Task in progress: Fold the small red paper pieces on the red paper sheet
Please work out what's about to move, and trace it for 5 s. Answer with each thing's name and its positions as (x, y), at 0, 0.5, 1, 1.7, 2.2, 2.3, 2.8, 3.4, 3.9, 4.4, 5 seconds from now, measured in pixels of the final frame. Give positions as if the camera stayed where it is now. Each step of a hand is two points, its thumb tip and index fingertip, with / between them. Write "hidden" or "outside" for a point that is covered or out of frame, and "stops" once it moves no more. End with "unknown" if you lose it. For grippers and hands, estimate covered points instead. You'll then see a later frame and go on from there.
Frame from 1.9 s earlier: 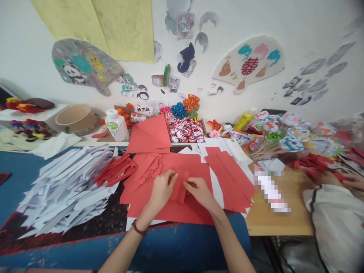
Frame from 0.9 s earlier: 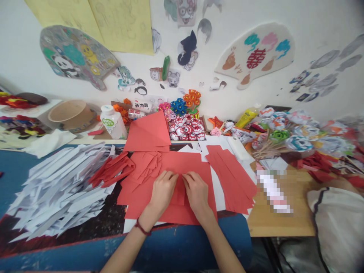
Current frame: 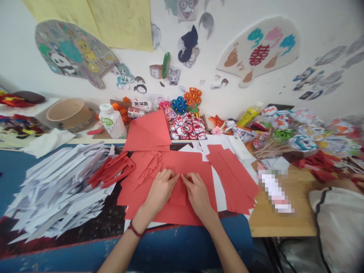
small red paper piece: (179, 190) (179, 191) (180, 191) (178, 191) (180, 192) (179, 195) (183, 178) (182, 180) (180, 192) stops
left hand: (176, 180)/(182, 176) (175, 182)/(182, 178) (175, 183)/(182, 176) (174, 186)/(174, 181) (180, 177)/(178, 181) (182, 179)/(180, 184) (172, 179)/(168, 172) (172, 170)/(173, 172) (175, 178)/(175, 181) (174, 180)/(176, 179) (174, 181)/(181, 177)
right hand: (188, 181)/(179, 175) (188, 181)/(178, 175) (190, 182)/(179, 173) (197, 191)/(185, 179) (190, 182)/(187, 176) (187, 181)/(185, 180) (195, 184)/(195, 189) (191, 191)/(191, 199) (184, 180)/(183, 183) (185, 177)/(184, 178) (186, 182)/(178, 177)

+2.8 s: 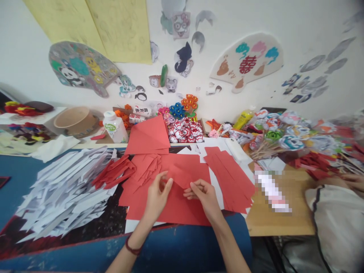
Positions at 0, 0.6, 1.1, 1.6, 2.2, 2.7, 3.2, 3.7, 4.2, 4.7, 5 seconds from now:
small red paper piece: (181, 178) (180, 180) (178, 192) (179, 191) (177, 191) (178, 191) (177, 191) (178, 192) stops
left hand: (170, 179)/(167, 173) (171, 170)/(171, 173) (174, 179)/(174, 182) (173, 180)/(175, 180) (173, 182)/(179, 178) (173, 183)/(179, 179) (170, 185)/(178, 178) (170, 187)/(177, 177) (164, 194)/(172, 183) (174, 180)/(170, 183) (180, 182)/(179, 185)
right hand: (191, 182)/(192, 188) (188, 189)/(188, 198) (182, 181)/(182, 184) (184, 178)/(182, 179) (184, 183)/(177, 178) (185, 183)/(177, 177) (186, 184)/(176, 176) (189, 187)/(177, 177) (191, 188)/(180, 177) (189, 192)/(182, 184) (186, 182)/(184, 179)

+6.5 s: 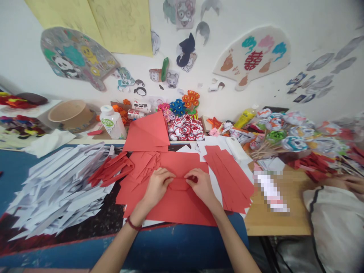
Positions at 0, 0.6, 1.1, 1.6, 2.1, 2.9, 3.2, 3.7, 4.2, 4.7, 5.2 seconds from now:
left hand: (172, 177)/(176, 178) (169, 185)/(177, 180) (169, 185)/(175, 184) (169, 187)/(177, 180) (168, 188)/(174, 177) (171, 183)/(170, 186) (171, 183)/(169, 185) (169, 182)/(170, 180) (166, 189)/(178, 185) (165, 183)/(172, 180) (178, 182)/(175, 182)
right hand: (189, 179)/(185, 178) (189, 182)/(184, 181) (189, 184)/(184, 185) (191, 187)/(183, 180) (194, 189)/(184, 180) (188, 183)/(187, 187) (187, 183)/(188, 186) (189, 184)/(190, 182) (190, 183)/(190, 180) (189, 181)/(189, 179) (184, 184)/(185, 182)

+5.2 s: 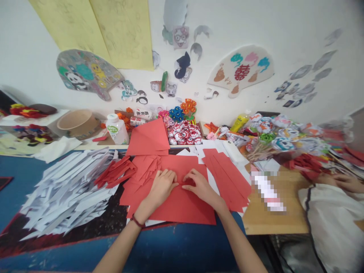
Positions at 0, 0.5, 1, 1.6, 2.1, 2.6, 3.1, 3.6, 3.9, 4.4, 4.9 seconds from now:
small red paper piece: (180, 184) (180, 187) (180, 187) hidden hidden (119, 181) stops
small red paper piece: hidden hidden hidden hidden (136, 166) (182, 192) (180, 191) (182, 193) stops
left hand: (178, 183)/(175, 183) (170, 190)/(175, 186) (175, 190)/(174, 193) (115, 177)/(113, 163) (140, 161)/(138, 166) (176, 196)/(181, 192) (171, 190)/(174, 186) (173, 202)/(180, 191) stops
right hand: (184, 185)/(185, 182) (191, 190)/(184, 187) (185, 186)/(182, 190) (189, 181)/(184, 180) (189, 181)/(183, 181) (188, 191)/(180, 188) (188, 189)/(185, 190) (190, 194)/(185, 187) (191, 202)/(183, 191) (191, 202)/(183, 188) (190, 202)/(183, 192)

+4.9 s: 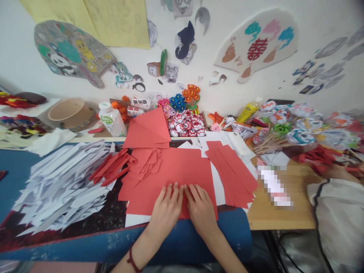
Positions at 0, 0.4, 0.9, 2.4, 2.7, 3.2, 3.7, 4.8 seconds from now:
left hand: (175, 200)/(182, 187) (166, 198)/(170, 188) (172, 190)/(183, 186) (178, 171)/(179, 173) (179, 171)/(181, 172) (179, 174)/(184, 171) (179, 175)/(184, 170) (176, 180)/(184, 170)
right hand: (193, 198)/(185, 187) (203, 194)/(194, 186) (182, 180)/(184, 181) (186, 171)/(186, 171) (190, 170)/(188, 172) (190, 175)/(185, 172) (190, 174)/(185, 171) (185, 177)/(183, 170)

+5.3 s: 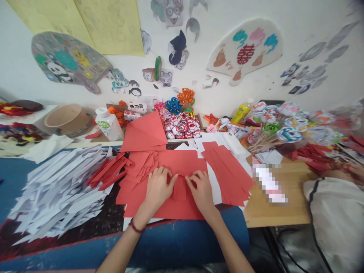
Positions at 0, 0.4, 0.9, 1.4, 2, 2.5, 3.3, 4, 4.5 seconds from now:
small red paper piece: (180, 187) (179, 181) (176, 167) (176, 180) (177, 184) (178, 184) (180, 190) (188, 190) (188, 196)
left hand: (174, 176)/(171, 178) (177, 171)/(178, 174) (173, 165)/(169, 165) (174, 170)/(170, 176) (173, 173)/(176, 172) (174, 174)/(179, 172) (169, 187)/(179, 181) (178, 179)/(177, 180) (178, 185)/(177, 187)
right hand: (188, 177)/(187, 181) (184, 172)/(185, 177) (181, 178)/(183, 183) (181, 169)/(181, 171) (183, 171)/(178, 171) (182, 173)/(178, 172) (189, 183)/(181, 176) (182, 177)/(181, 178) (183, 182)/(182, 180)

